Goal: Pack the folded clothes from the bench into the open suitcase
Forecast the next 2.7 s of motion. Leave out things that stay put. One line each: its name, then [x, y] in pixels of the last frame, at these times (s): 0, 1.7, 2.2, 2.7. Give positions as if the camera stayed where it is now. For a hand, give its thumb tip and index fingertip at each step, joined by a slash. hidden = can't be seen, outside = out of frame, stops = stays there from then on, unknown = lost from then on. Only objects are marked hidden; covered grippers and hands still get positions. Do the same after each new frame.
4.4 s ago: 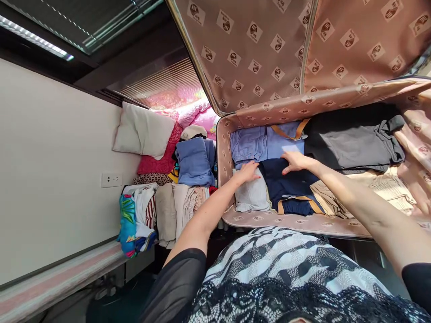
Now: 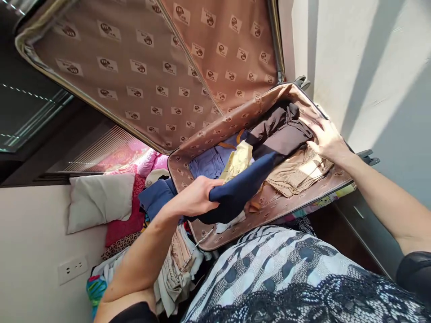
navy folded garment: [237, 191] [272, 133] stops
pale yellow folded garment: [238, 160] [266, 166] stops
left hand: [216, 205]/[220, 203] [284, 175]/[280, 179] [293, 177]/[290, 176] [285, 157]/[292, 160]
right hand: [306, 141]/[304, 121] [333, 168]/[325, 162] [310, 178]/[312, 170] [305, 171]/[292, 154]

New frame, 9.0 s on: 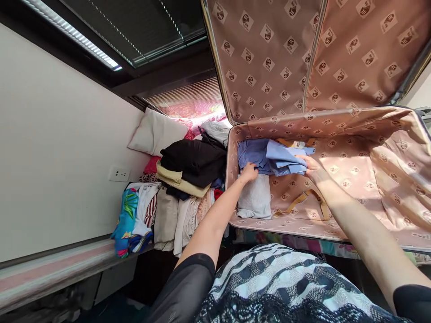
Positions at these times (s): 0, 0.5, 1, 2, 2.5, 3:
light blue folded shirt: [286, 158] [257, 155] [256, 151] [148, 219] [150, 218] [150, 222]
periwinkle folded garment: [253, 153] [261, 170] [256, 167] [162, 233] [161, 231] [154, 241]
left hand: [257, 170]/[257, 165] [255, 164]/[254, 154] [254, 157]/[251, 151] [146, 227]/[140, 219] [160, 235]/[158, 227] [172, 244]/[175, 236]
right hand: [292, 156]/[292, 157] [264, 158]/[270, 156] [257, 156]/[259, 154] [166, 223]/[174, 206] [281, 180]/[286, 179] unknown

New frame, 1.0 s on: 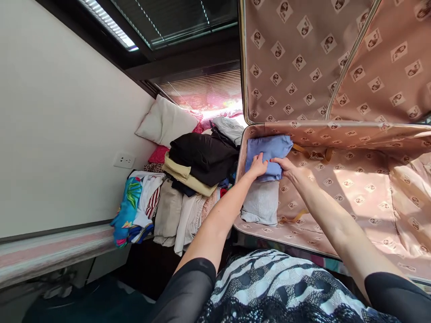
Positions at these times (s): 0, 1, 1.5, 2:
light blue folded shirt: [269, 154] [152, 213] [155, 212] [154, 216]
periwinkle folded garment: [266, 170] [164, 228] [163, 226] [156, 236]
left hand: [266, 161]/[262, 153] [148, 220]/[142, 210] [162, 229]/[161, 221] [174, 242]/[178, 233]
right hand: [269, 160]/[271, 157] [171, 219]/[179, 202] [292, 188]/[297, 188] unknown

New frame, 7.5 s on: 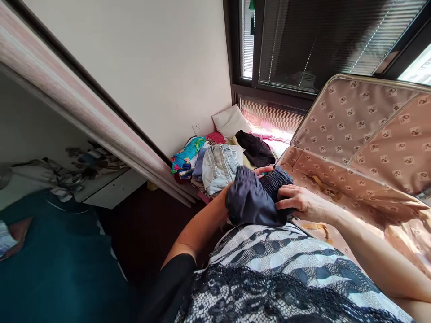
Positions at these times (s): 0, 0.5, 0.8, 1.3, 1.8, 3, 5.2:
dark elastic-waist shorts: [257, 197] [273, 228] [288, 215] [287, 227] [296, 210] [349, 163] [301, 203]
right hand: [281, 207]/[281, 216] [294, 208]/[276, 203] [310, 200]/[291, 166] [296, 221]/[281, 205] unknown

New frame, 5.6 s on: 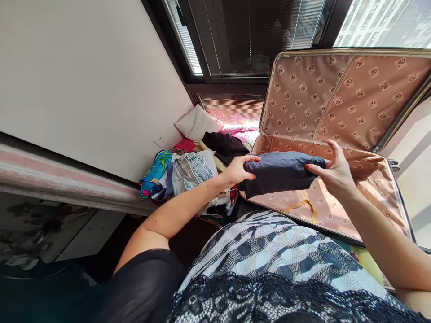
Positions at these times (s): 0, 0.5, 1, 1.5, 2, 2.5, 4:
dark elastic-waist shorts: [281, 172] [289, 175] [284, 173] [268, 189] stops
orange suitcase strap: [302, 205] [302, 205] [302, 205] [302, 205] [302, 205] [307, 217] [313, 220]
left hand: [256, 179]/[262, 162] [272, 166]/[271, 161] [269, 172]/[268, 164] [253, 197]/[254, 200] [257, 207]/[269, 198] [253, 209]/[267, 206] [316, 228]/[311, 225]
right hand: [304, 167]/[313, 146] [313, 165]/[316, 164] [296, 167]/[299, 164] [284, 211]/[273, 208] [289, 206]/[283, 200] [303, 221]/[310, 220] [309, 221]/[309, 222]

